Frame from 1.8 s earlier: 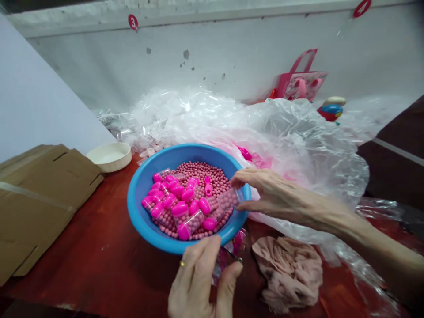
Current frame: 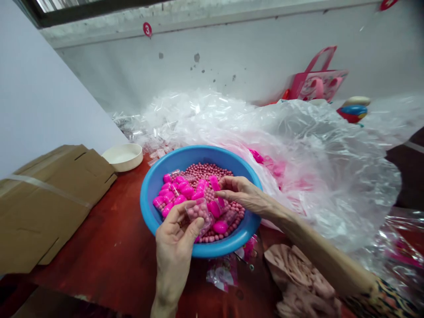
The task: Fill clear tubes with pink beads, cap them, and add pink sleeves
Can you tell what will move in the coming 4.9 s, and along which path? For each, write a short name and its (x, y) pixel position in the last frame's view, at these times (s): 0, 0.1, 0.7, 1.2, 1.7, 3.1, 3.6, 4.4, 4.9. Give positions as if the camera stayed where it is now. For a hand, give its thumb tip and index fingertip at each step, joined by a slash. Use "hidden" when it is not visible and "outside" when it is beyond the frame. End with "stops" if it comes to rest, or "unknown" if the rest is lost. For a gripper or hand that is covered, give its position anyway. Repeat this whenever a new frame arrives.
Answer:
clear tube of pink beads: (201, 215) (203, 221) (257, 291) (259, 303) hidden hidden hidden hidden hidden
pink flip-top cap: (216, 188) (221, 195) (263, 265) (263, 294) (262, 299) (260, 295) (261, 298) (266, 301) (261, 309)
left hand: (202, 214)/(196, 203) (205, 225)/(198, 211) (253, 299)/(257, 285) (255, 295)/(263, 292) (257, 297)/(264, 293) (263, 302)/(261, 280) (269, 309)/(268, 287) (267, 304)/(273, 305) (262, 299)/(273, 306)
right hand: (215, 190)/(221, 196) (221, 197)/(219, 201) (274, 275)/(260, 264) (273, 296)/(258, 293) outside/(262, 286) (281, 316)/(259, 287) outside/(261, 296) (279, 279)/(273, 287) (253, 273)/(246, 281)

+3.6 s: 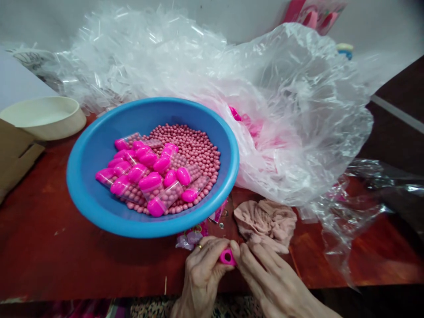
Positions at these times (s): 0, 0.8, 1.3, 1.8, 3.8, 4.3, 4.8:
pink flip-top cap: (228, 257) (232, 258) (228, 264) (227, 263) hidden (231, 268) (231, 262)
left hand: (235, 264)/(235, 244) (233, 258)/(238, 256) (228, 253)/(238, 256) (226, 253)/(237, 263) (226, 255)/(241, 250) (233, 257)/(245, 254) (231, 257)/(241, 243)
right hand: (253, 272)/(228, 251) (246, 238)/(239, 242) (222, 231)/(215, 238) (222, 233)/(217, 242) (217, 236)/(212, 228) (214, 221)/(214, 232) (214, 218)/(214, 239)

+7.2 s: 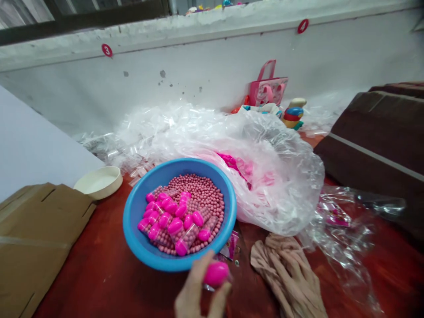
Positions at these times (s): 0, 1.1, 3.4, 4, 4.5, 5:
clear tube of pink beads: hidden (182, 236) (173, 247) stops
pink flip-top cap: hidden (173, 249) (159, 245) stops
crumpled beige-pink cloth: (278, 260) (281, 258) (272, 262) (258, 256) (268, 267) (268, 267)
right hand: (278, 275)/(268, 258) (271, 265)/(270, 252) (284, 264)/(272, 247) (244, 221)/(232, 215) (232, 219)/(232, 226) (224, 271)/(218, 270)

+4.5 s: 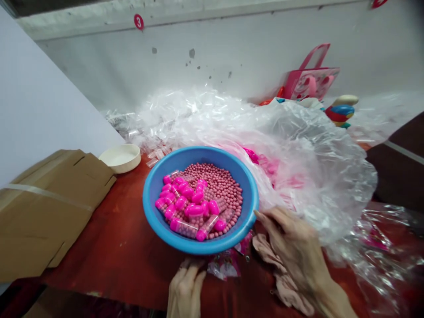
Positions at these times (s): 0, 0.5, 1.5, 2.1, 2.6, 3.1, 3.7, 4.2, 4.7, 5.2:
bead tube with pink cap: (207, 228) (207, 228) (207, 228) (207, 228) (207, 228) (207, 228) (217, 227) (228, 232) (201, 220) (201, 220)
pink printed sleeve: (225, 265) (225, 261) (228, 271) (232, 279) (225, 282) (207, 287) (205, 286) (211, 284) (212, 279) (218, 283)
left hand: (198, 270)/(206, 260) (213, 270)/(218, 263) (227, 263)/(228, 262) (239, 285)/(232, 266) (239, 291)/(230, 276) (221, 302)/(207, 288) (212, 300)/(203, 288) (216, 302)/(210, 288) (219, 293)/(211, 280) (224, 294)/(225, 289)
right hand: (256, 214)/(253, 222) (234, 263)/(227, 259) (233, 279)/(233, 277) (252, 288)/(238, 298) (240, 300)/(230, 296) (232, 234)/(226, 232) (212, 232)/(208, 223) (223, 235)/(221, 218) (213, 280)/(212, 277) (221, 285)/(214, 289)

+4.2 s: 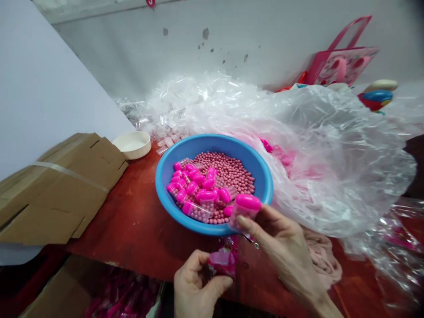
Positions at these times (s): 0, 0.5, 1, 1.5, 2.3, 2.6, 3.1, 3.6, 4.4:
bead tube with pink cap: (244, 213) (217, 200) (217, 200) (217, 200) (217, 200) (218, 206) (222, 235) (218, 233) (228, 240)
pink printed sleeve: (222, 263) (224, 258) (230, 261) (227, 264) (223, 266) (219, 268) (217, 269) (216, 267) (227, 278)
left hand: (227, 278)/(222, 266) (231, 271)/(223, 259) (237, 271)/(237, 268) (227, 272)/(234, 266) (225, 278)/(219, 279) (223, 276)/(217, 275) (222, 276)/(216, 275) (219, 275)/(214, 275) (220, 267)/(230, 270)
right hand: (238, 217)/(235, 202) (227, 258)/(225, 255) (234, 263)/(228, 266) (224, 282)/(221, 264) (233, 247)/(230, 245) (218, 205)/(211, 196) (226, 228)/(227, 225) (224, 228)/(227, 222) (231, 234)/(231, 231)

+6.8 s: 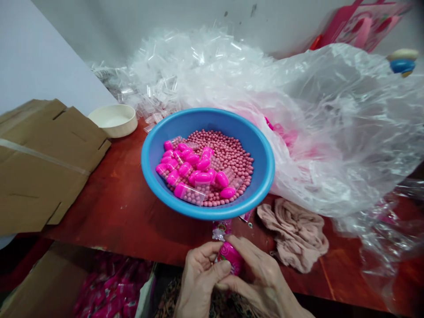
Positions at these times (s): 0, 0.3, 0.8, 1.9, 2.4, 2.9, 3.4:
bead tube with pink cap: (229, 261) (229, 259) (232, 258) (238, 269) (238, 260) (232, 254) (233, 257)
pink printed sleeve: (228, 262) (227, 261) (231, 262) (238, 272) (238, 263) (232, 262) (231, 260)
left hand: (233, 262)/(233, 246) (232, 261)/(231, 246) (224, 255)/(222, 247) (242, 269)/(242, 256) (248, 262)/(244, 247) (234, 252)/(229, 241) (241, 264)/(232, 242)
right hand: (224, 275)/(224, 238) (226, 276)/(226, 242) (229, 266)/(227, 243) (236, 238)/(238, 256) (237, 241)/(233, 251) (234, 252)/(225, 242) (237, 246)/(227, 247)

